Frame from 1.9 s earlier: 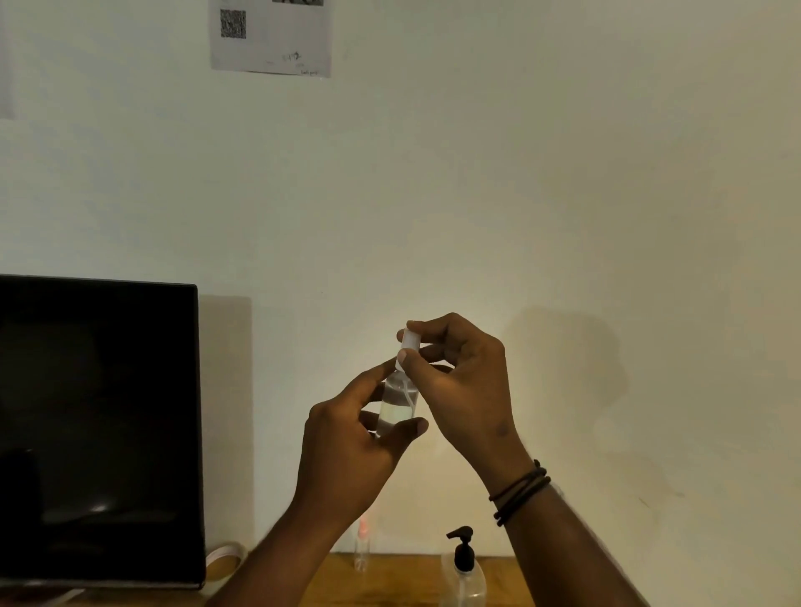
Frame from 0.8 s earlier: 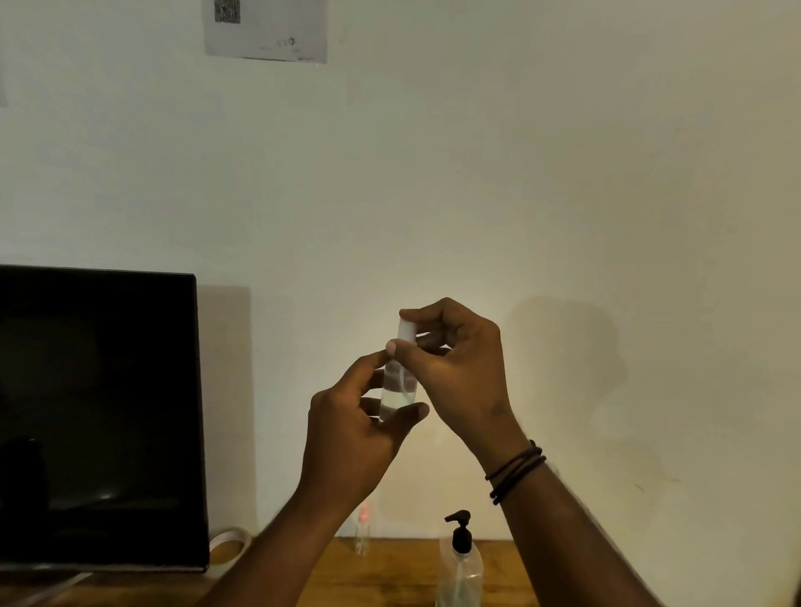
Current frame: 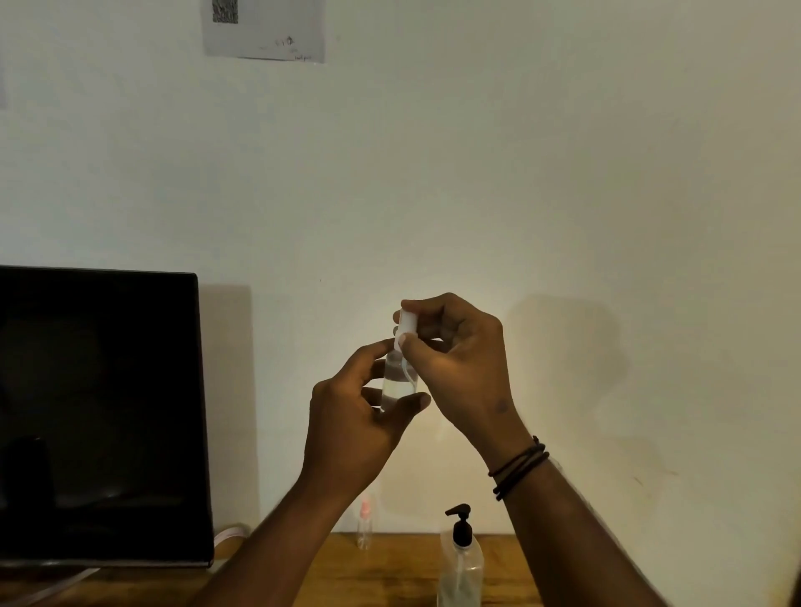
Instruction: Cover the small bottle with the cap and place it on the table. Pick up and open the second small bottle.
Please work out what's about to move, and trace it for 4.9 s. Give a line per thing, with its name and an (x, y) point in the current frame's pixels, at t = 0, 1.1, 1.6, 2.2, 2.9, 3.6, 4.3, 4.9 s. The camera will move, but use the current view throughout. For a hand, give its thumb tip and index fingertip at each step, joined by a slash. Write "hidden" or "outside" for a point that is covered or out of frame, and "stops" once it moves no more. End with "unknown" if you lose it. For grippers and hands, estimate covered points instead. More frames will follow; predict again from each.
small clear bottle with white spray cap: (402, 369) (390, 377) (389, 388) (392, 446) (394, 530) (404, 518) (401, 526) (401, 526)
small clear bottle for pink spray cap: (364, 533) (364, 533) (364, 533) (364, 533) (364, 533) (364, 533) (366, 527) (358, 498)
pink spray cap with dip tube: (365, 509) (365, 509) (365, 509) (365, 509) (365, 509) (365, 509) (366, 503) (358, 470)
left hand: (430, 393)/(402, 341) (416, 400)/(390, 348) (415, 411)/(389, 362) (411, 463)/(395, 431) (389, 532)/(397, 522) (396, 524)/(401, 520) (366, 518)/(369, 512) (361, 491)/(357, 479)
right hand: (402, 328)/(402, 311) (390, 345)/(387, 318) (385, 363)/(385, 338) (389, 415)/(391, 401) (393, 528)/(395, 517) (398, 521)/(411, 508) (358, 523)/(365, 510) (355, 482)/(362, 473)

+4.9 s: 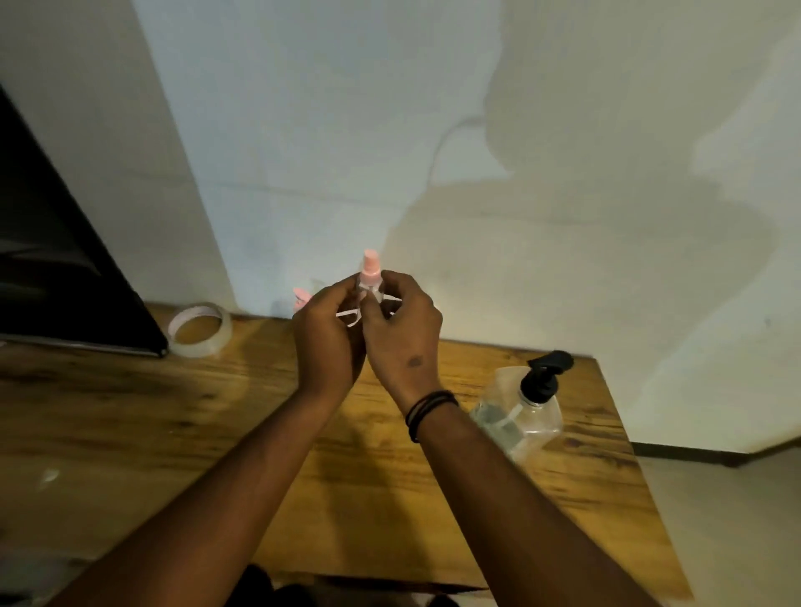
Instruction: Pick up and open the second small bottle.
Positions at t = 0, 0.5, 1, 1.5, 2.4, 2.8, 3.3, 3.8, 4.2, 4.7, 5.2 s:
small clear bottle for pink spray cap: (368, 302) outside hidden hidden hidden hidden hidden hidden hidden hidden hidden

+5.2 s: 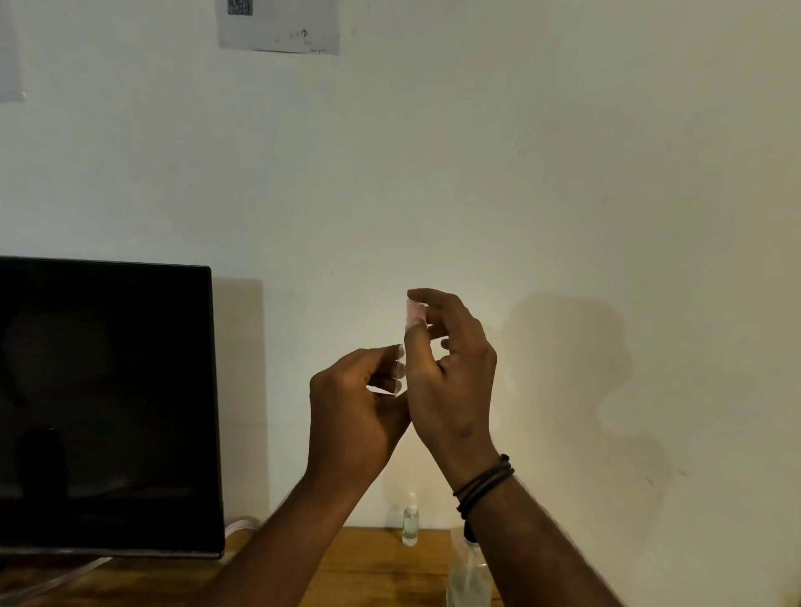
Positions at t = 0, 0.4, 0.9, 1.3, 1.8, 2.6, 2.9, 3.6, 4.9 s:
pink spray cap with dip tube: (417, 314) (413, 314) (416, 319) (414, 323) (418, 324) (414, 325) (423, 324) (409, 326) (456, 250)
left hand: (422, 375)/(407, 353) (428, 370)/(408, 348) (426, 375)/(408, 351) (423, 379)/(409, 355) (424, 381)/(409, 358) (424, 383)/(410, 359) (428, 381)/(410, 358) (421, 383)/(406, 363) (419, 396)/(389, 367)
right hand: (411, 313)/(408, 295) (419, 309)/(415, 290) (415, 310)/(413, 297) (414, 316)/(407, 299) (401, 322)/(401, 298) (413, 319)/(406, 299) (404, 327)/(414, 299) (400, 325)/(395, 293) (441, 260)/(436, 249)

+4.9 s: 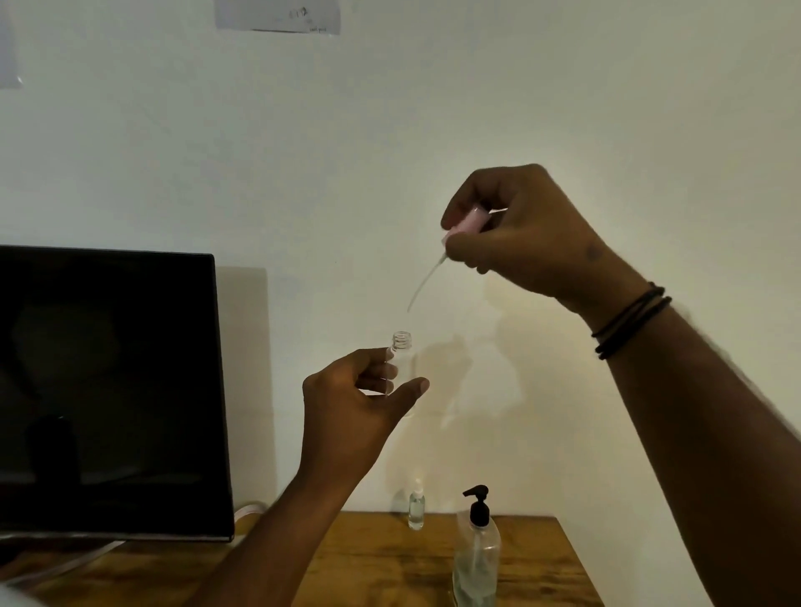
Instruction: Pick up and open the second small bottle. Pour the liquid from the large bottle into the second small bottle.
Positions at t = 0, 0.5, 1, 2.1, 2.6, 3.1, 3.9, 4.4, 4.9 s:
small clear bottle for pink spray cap: (402, 367) (397, 458) (351, 558) (327, 596) (402, 497) (435, 510) (445, 510) stops
pink spray cap with dip tube: (468, 227) (460, 404) (388, 546) (354, 602) (364, 585) stops
left hand: (426, 380)/(396, 352) (417, 475)/(393, 442) (365, 569)/(357, 537) (336, 605)/(326, 570) (414, 506)/(397, 480) (445, 521)/(428, 492) (453, 518)/(437, 493) stops
right hand: (450, 240)/(444, 230) (445, 398)/(454, 385) (383, 548)/(390, 542) (356, 599)/(367, 591) (425, 434)/(428, 439) (491, 475)/(493, 483) (474, 480)/(482, 492) stops

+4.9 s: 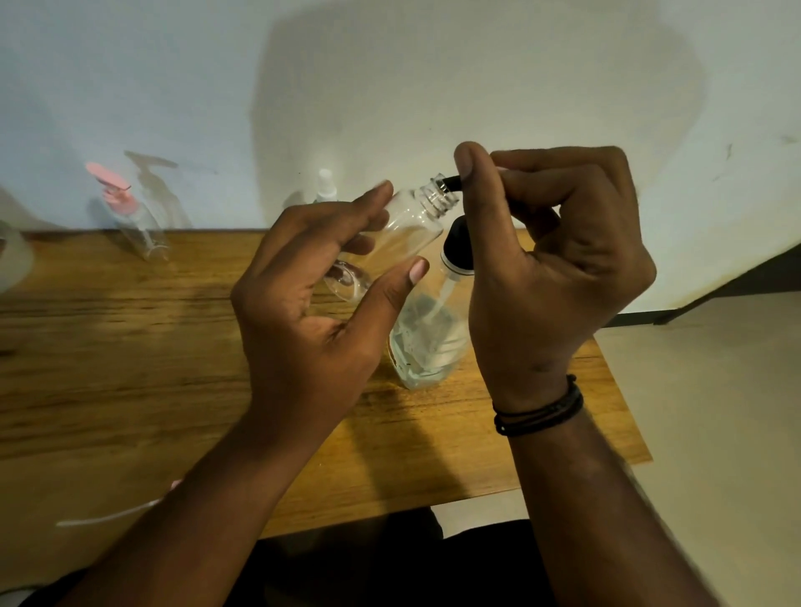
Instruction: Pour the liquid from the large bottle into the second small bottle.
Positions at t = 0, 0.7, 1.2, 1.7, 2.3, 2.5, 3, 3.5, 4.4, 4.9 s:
left hand: (409, 255)/(370, 189) (409, 239)/(369, 173) (410, 245)/(366, 191) (407, 246)/(366, 185) (404, 242)/(361, 183) (405, 248)/(363, 190) (402, 243)/(357, 189) (400, 240)/(358, 185) (400, 248)/(354, 196) (399, 246)/(355, 193)
right hand: (480, 153)/(502, 173) (481, 158)/(493, 170) (507, 171)/(481, 213) (508, 150)/(485, 202) (507, 146)/(488, 185) (512, 154)/(503, 192) (506, 148)/(485, 209) (514, 146)/(490, 210) (519, 156)/(491, 216) (520, 152)/(490, 210)

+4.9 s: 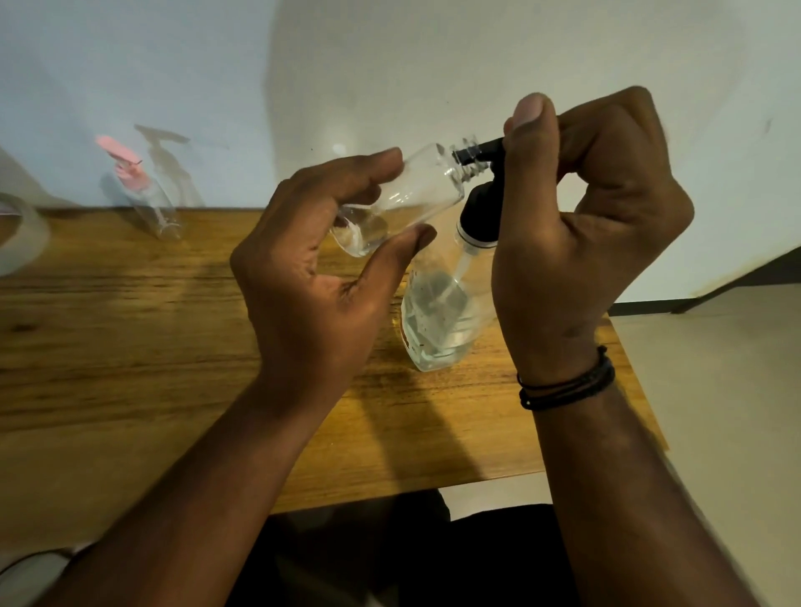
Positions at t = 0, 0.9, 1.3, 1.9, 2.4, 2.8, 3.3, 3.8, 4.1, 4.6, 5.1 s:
right hand: (549, 118)/(515, 183) (536, 129)/(503, 193) (537, 119)/(502, 180) (538, 120)/(503, 181) (530, 129)/(496, 183) (532, 127)/(499, 182) (526, 124)/(495, 185) (532, 122)/(499, 186) (526, 137)/(491, 194) (535, 126)/(500, 187) (534, 124)/(502, 187)

